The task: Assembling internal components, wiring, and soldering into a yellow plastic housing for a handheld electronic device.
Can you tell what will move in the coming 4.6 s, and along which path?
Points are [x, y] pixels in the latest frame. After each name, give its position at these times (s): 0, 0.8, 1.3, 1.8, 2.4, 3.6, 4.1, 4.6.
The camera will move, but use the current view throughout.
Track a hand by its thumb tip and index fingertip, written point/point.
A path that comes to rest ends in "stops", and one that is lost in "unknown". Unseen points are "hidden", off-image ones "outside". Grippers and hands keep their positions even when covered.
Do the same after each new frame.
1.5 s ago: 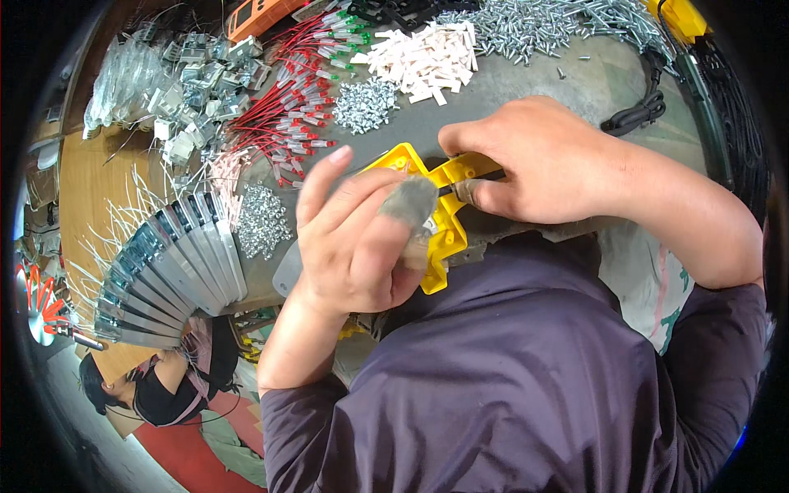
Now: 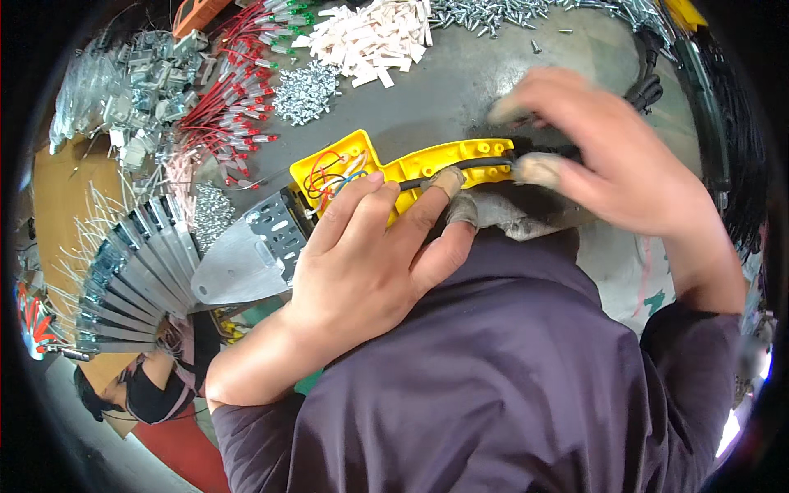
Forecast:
yellow plastic housing with metal plate and wiring: [335, 185] [343, 183] [341, 184] [362, 184] [349, 183] [383, 170] [361, 177] [362, 177]
black power cord: [478, 163] [486, 159] [472, 164] [463, 166] [545, 130] stops
left hand: [425, 244]/[444, 232] [432, 253]/[461, 229] [429, 252]/[453, 225] [446, 250]/[464, 218] [446, 255]/[454, 226] [456, 252]/[467, 214] [450, 258]/[450, 239] [452, 251]/[462, 214]
right hand: [537, 179]/[520, 138] [546, 155]/[529, 132] [532, 135]/[517, 123] [528, 144]/[508, 107] [381, 259]/[346, 160] [412, 216]/[366, 88] [418, 253]/[384, 149] [401, 235]/[353, 162]

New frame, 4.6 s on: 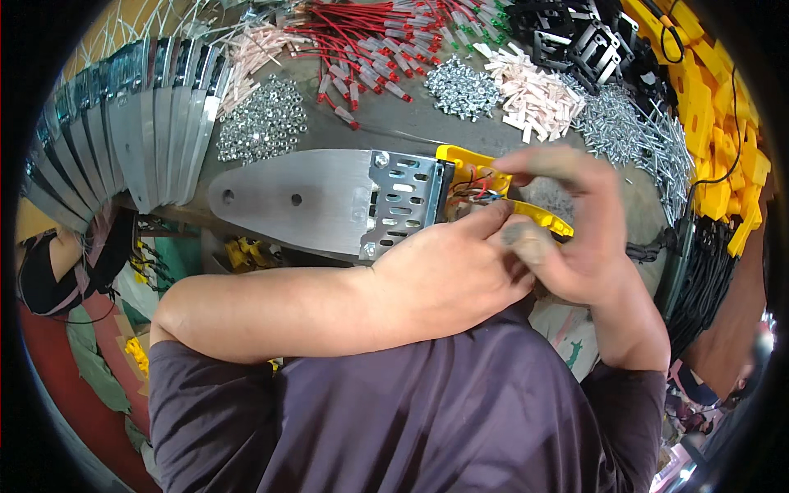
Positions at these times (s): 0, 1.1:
left hand: [493, 284]/[511, 259] [481, 286]/[489, 269]
right hand: [485, 255]/[496, 180] [505, 253]/[514, 193]

